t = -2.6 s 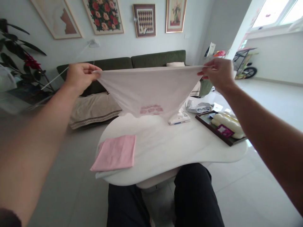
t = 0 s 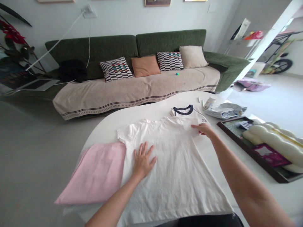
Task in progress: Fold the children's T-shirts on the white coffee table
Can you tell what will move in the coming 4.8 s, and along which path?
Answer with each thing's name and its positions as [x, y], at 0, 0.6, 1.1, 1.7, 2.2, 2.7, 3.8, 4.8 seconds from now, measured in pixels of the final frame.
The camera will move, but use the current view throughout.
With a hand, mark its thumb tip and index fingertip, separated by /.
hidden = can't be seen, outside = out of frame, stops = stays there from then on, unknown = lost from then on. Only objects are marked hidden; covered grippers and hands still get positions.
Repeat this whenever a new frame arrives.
white T-shirt with pink print: [168, 161] [168, 161] [165, 161] [164, 161] [165, 163] [175, 164] [175, 163] [170, 163]
right hand: [191, 126]/[196, 128] [198, 126]/[198, 124] [152, 177]/[155, 161] outside/[115, 214] [130, 225]/[119, 220] [160, 219]/[155, 217] [159, 208]/[154, 187] [199, 201]/[189, 188]

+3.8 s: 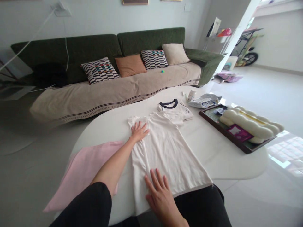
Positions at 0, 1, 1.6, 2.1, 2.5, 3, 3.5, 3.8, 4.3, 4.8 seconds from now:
white T-shirt with pink print: [163, 153] [158, 153] [152, 156] [154, 156] [155, 154] [154, 153] [150, 153] [153, 155] [152, 156] [151, 163]
left hand: [149, 131]/[146, 124] [155, 119]/[156, 119] [141, 124]/[135, 116] [154, 114]/[155, 114] [156, 113]/[155, 113] [155, 110]/[155, 107] [155, 129]/[150, 120] [148, 123]/[144, 117] [148, 132]/[142, 123] outside/[153, 201]
right hand: [151, 195]/[145, 178] [183, 180]/[175, 171] [174, 197]/[159, 182] [177, 199]/[161, 179] [175, 194]/[162, 179] [168, 192]/[163, 171] [155, 170]/[154, 153] [175, 207]/[167, 182] [183, 193]/[166, 176] [193, 207]/[169, 196]

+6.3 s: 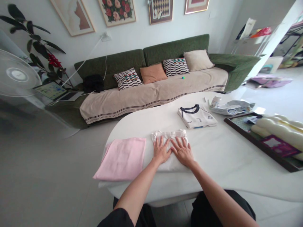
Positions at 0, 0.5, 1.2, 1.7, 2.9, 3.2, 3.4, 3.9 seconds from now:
white T-shirt with pink print: [171, 150] [164, 182] [170, 185] [172, 185] [207, 158] [210, 93] [206, 100] [192, 113]
left hand: [171, 150]/[168, 139] [172, 169]/[167, 154] [164, 174]/[163, 161] [153, 200]/[164, 207] [174, 161]/[174, 151] [187, 111]/[186, 103] [193, 118]/[190, 112] [182, 146]/[179, 140]
right hand: [172, 149]/[171, 140] [172, 166]/[170, 155] [166, 181]/[167, 164] [172, 184]/[165, 178] [214, 150]/[212, 146] unknown

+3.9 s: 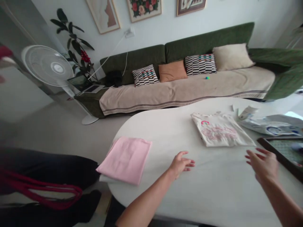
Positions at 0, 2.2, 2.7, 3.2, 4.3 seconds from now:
pink T-shirt with colorful letters: [126, 159] [113, 170] [154, 96] [171, 174] [176, 170]
right hand: [245, 150]/[254, 147] outside/[269, 172] outside outside/[264, 225] [226, 154]/[234, 144]

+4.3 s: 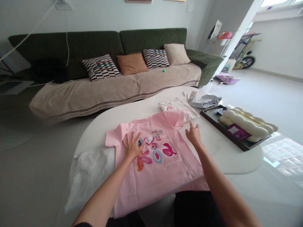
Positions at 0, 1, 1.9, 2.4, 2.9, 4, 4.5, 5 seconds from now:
pink T-shirt with colorful letters: [155, 156] [154, 155] [151, 148] [152, 149] stops
left hand: [144, 143]/[140, 134] [141, 129]/[139, 122] [139, 123]/[136, 117] [147, 151]/[145, 140] [148, 168]/[144, 153] [142, 188]/[135, 171] [108, 142]/[107, 139] [110, 132]/[110, 132]
right hand: [187, 128]/[189, 120] [156, 127]/[155, 121] [150, 121]/[150, 114] [160, 153]/[160, 141] [160, 166]/[163, 150] [165, 176]/[168, 160] [136, 199]/[140, 173] [125, 204]/[124, 203]

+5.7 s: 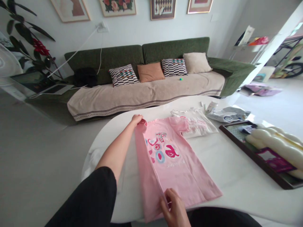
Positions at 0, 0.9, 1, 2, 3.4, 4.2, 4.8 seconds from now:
pink T-shirt with colorful letters: [168, 160] [169, 160] [169, 161] [164, 161] [164, 160] [161, 165] [160, 163]
left hand: [143, 117]/[143, 121] [141, 131]/[140, 126] [142, 132]/[140, 127] [140, 132]/[137, 126] [158, 128]/[153, 122] [146, 128]/[147, 129] [149, 130]/[152, 122]
right hand: [161, 198]/[164, 206] [163, 200]/[167, 213] [164, 194]/[170, 205] [156, 126]/[156, 122] [194, 201]/[190, 186] [184, 204]/[171, 184] [184, 202]/[171, 181]

